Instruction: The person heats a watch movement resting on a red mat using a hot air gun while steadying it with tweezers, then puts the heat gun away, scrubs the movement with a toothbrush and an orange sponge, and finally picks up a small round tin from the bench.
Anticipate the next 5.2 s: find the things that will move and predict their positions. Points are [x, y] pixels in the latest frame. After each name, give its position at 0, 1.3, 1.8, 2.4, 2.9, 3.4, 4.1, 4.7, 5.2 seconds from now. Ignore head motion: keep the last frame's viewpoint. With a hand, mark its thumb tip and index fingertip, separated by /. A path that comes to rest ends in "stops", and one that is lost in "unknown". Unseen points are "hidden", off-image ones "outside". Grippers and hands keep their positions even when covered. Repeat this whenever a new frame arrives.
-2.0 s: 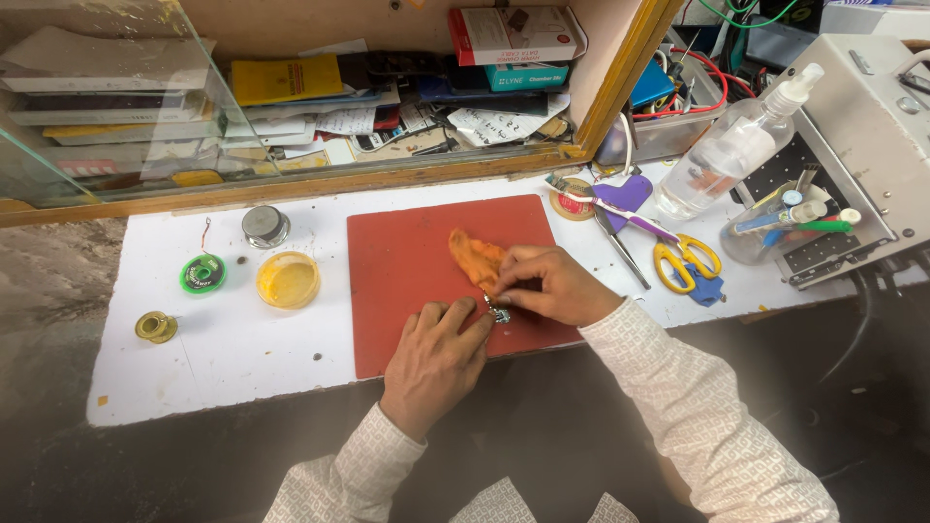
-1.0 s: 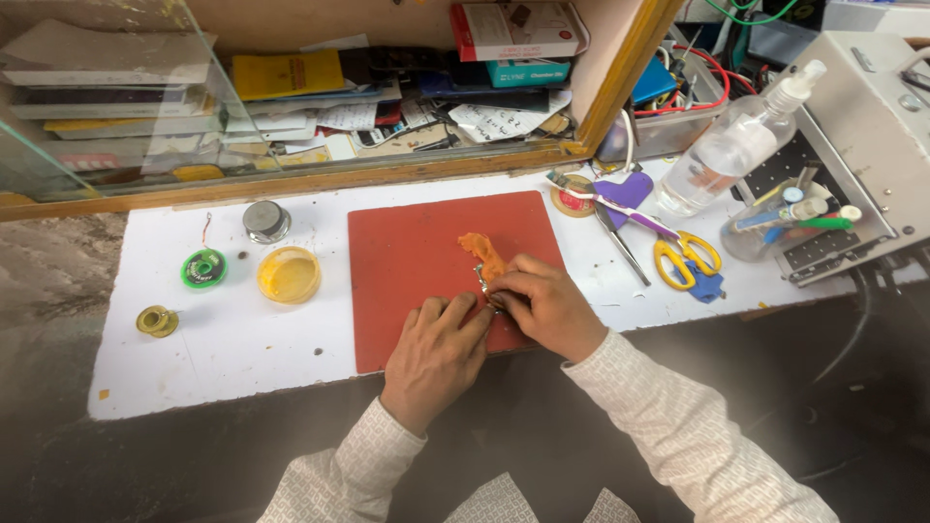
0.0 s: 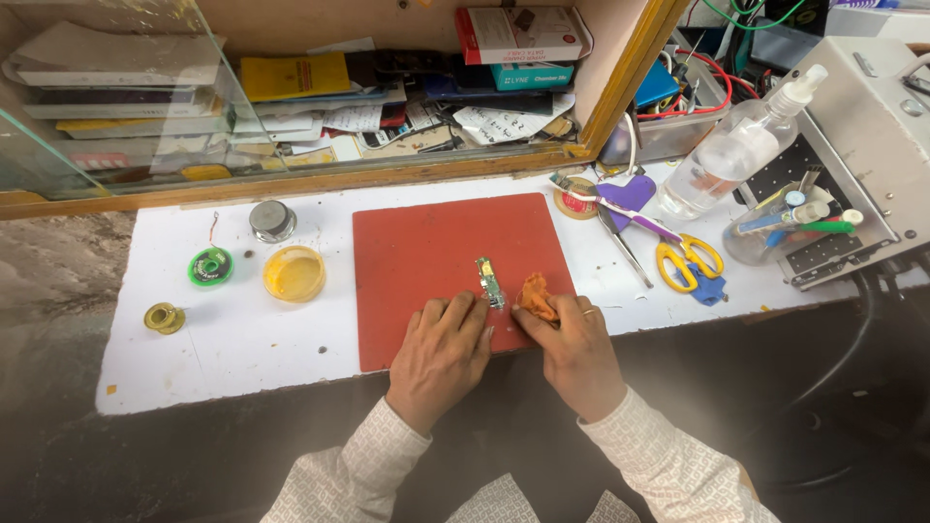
orange sponge cloth: [536, 296] [508, 275] [504, 278] [506, 282] [504, 290] [506, 255] [514, 256] stops
left hand: [487, 331]/[484, 298] [476, 273]/[480, 265] [478, 275]/[478, 270] [479, 275]/[479, 267] [478, 274]/[479, 267] [481, 276]/[483, 253] [478, 275]/[484, 252] [467, 282]/[488, 268] [499, 304]/[482, 271]
right hand: [546, 336]/[519, 311] [511, 303]/[501, 294] [511, 320]/[492, 309] [514, 311]/[501, 302] [512, 316]/[497, 307] [532, 273]/[519, 259] [516, 283]/[500, 263] [536, 261]/[528, 247] [537, 259]/[528, 246]

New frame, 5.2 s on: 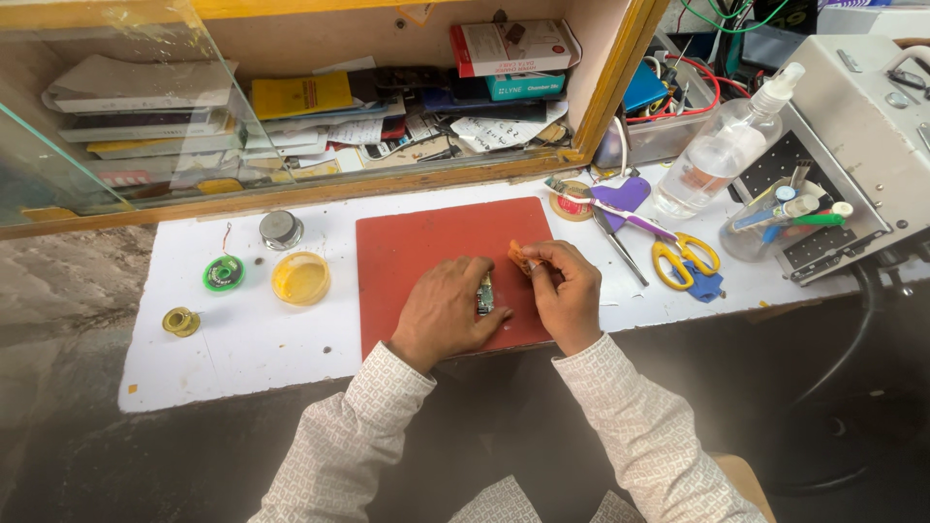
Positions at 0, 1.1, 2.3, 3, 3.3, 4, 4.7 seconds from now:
small green circuit board (watch movement): [484, 293] [465, 286] [460, 283] [470, 288] [473, 289] [475, 289] [479, 285]
orange sponge cloth: [519, 256] [518, 258] [505, 273] [515, 282] stops
left hand: [500, 306]/[483, 273] [464, 303]/[461, 259] [461, 284]/[438, 269] [464, 283]/[447, 280] [467, 285]/[449, 282] [469, 288]/[451, 284] [455, 280]/[461, 271]
right hand: [537, 262]/[528, 249] [533, 264]/[524, 253] [524, 273]/[508, 267] [503, 298]/[495, 276] [502, 301]/[496, 279] stops

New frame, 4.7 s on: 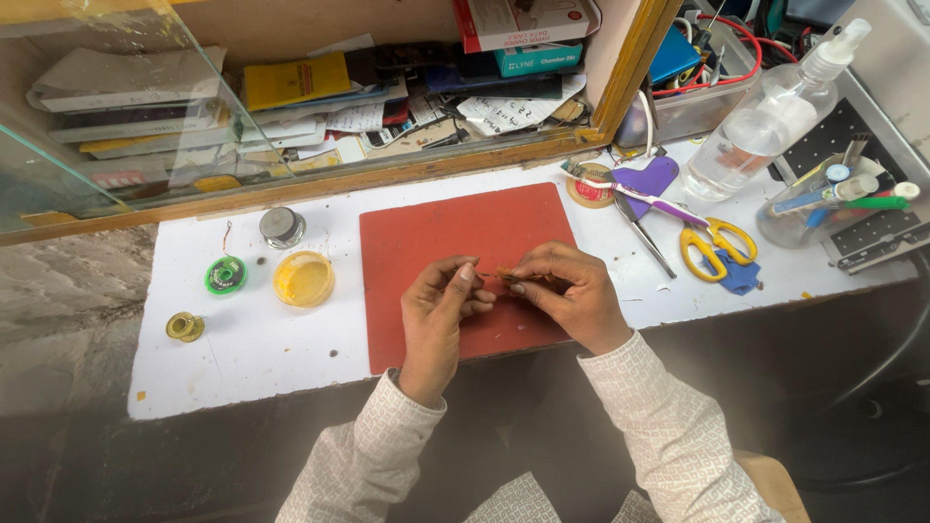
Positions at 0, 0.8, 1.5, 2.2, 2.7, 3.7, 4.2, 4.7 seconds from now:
orange sponge cloth: [535, 278] [497, 269] [574, 203] stops
white and purple toothbrush: [635, 195] [635, 195] [640, 192] [634, 118] [715, 138] [924, 293] hidden hidden
left hand: [468, 271]/[474, 261] [486, 284]/[496, 261] [480, 269]/[485, 264] [500, 257]/[493, 248] [507, 267]/[505, 248] [499, 273]/[499, 254] stops
right hand: [522, 286]/[518, 273] [515, 291]/[502, 282] [569, 181]/[569, 162] [615, 100]/[622, 71] [741, 121]/[786, 74] [911, 253]/[916, 233] unknown

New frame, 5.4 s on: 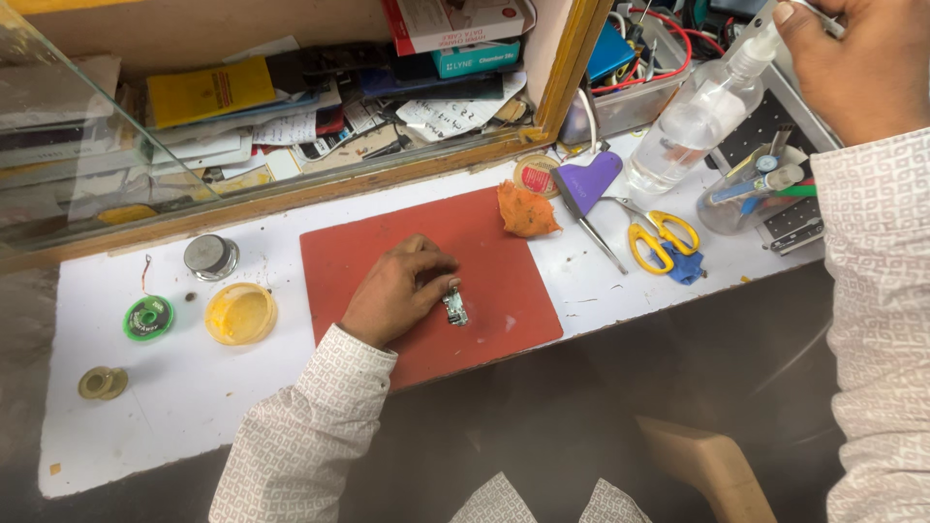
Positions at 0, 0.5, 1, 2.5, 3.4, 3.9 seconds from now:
white and purple toothbrush: [828, 20] [803, 27] hidden [493, 347] [559, 355] [498, 339]
left hand: [455, 282]/[453, 265] [456, 282]/[454, 267] [455, 281]/[454, 268] [433, 341]/[451, 308] stops
right hand: [785, 30]/[791, 15] [763, 24]/[785, 14] [776, 34]/[791, 9] [515, 413]/[507, 361] [573, 409]/[570, 361] [523, 395]/[510, 345]

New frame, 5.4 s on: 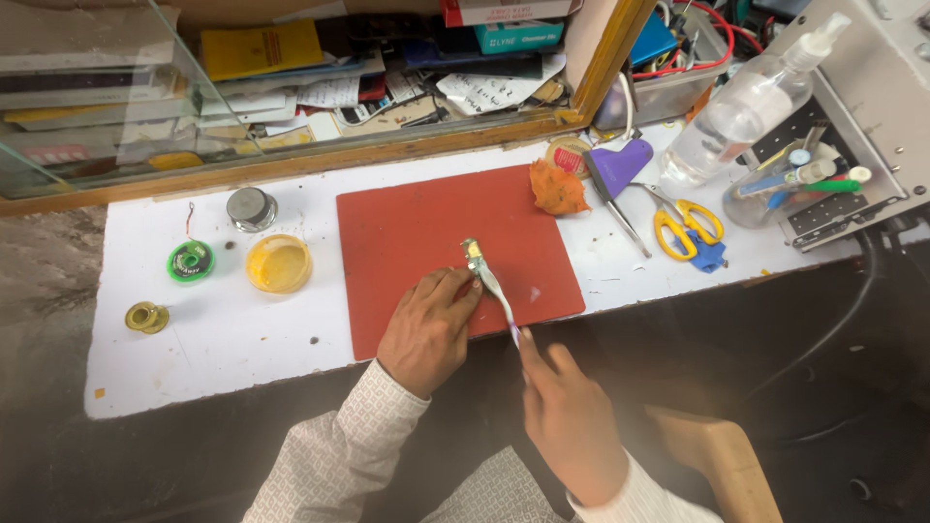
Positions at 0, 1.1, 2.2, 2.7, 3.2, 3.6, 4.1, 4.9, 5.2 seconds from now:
small green circuit board (watch movement): [474, 263] [492, 294] [497, 292] [493, 288] stops
white and purple toothbrush: [513, 324] [567, 329] [534, 256] [540, 235] stops
left hand: [462, 310]/[475, 284] [472, 285]/[479, 272] [471, 297]/[462, 288] [467, 297]/[464, 288] stops
right hand: [529, 384]/[523, 331] [579, 376]/[577, 334] [520, 306]/[522, 286] [519, 294]/[516, 273] stops

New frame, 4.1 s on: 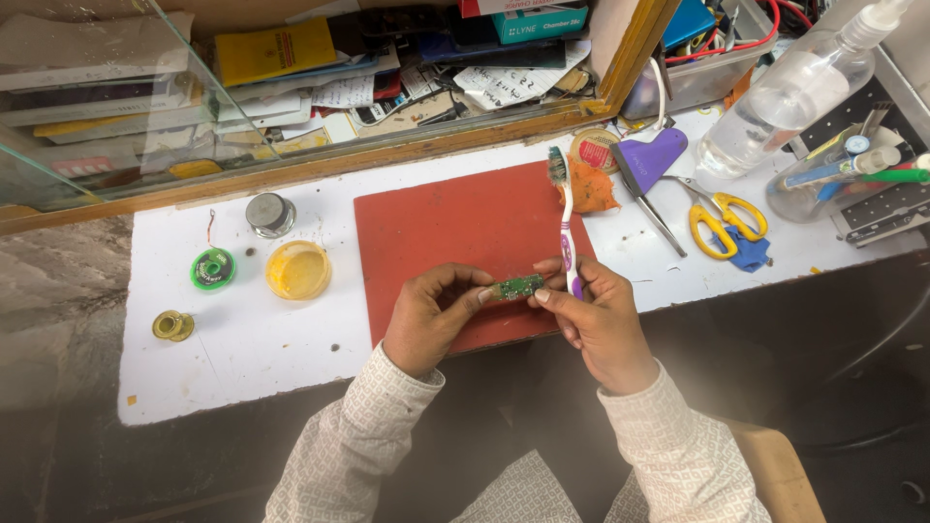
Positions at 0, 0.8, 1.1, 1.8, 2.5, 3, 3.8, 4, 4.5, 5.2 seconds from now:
small green circuit board (watch movement): [516, 288] [513, 286] [515, 284] [516, 289] [512, 293] [512, 289] [512, 285] [515, 281] [507, 284] [494, 274]
white and purple toothbrush: [567, 230] [568, 230] [570, 228] [598, 272] [564, 333] [546, 346] [570, 320] [522, 346] [560, 320] [620, 312]
left hand: [485, 292]/[487, 285] [486, 290]/[489, 279] [487, 292]/[489, 274] [495, 310]/[496, 297] [490, 309]/[496, 261] [479, 306]/[480, 252] [478, 302]/[488, 265] [484, 306]/[491, 267] [484, 304]/[489, 269] [477, 296]/[478, 267]
right hand: [545, 295]/[541, 272] [545, 293]/[541, 274] [545, 294]/[544, 273] [600, 315]/[598, 284] [581, 386]/[574, 331] [570, 397]/[558, 347] [587, 373]/[581, 325] [548, 404]/[543, 342] [576, 368]/[569, 324] [623, 351]/[631, 316]

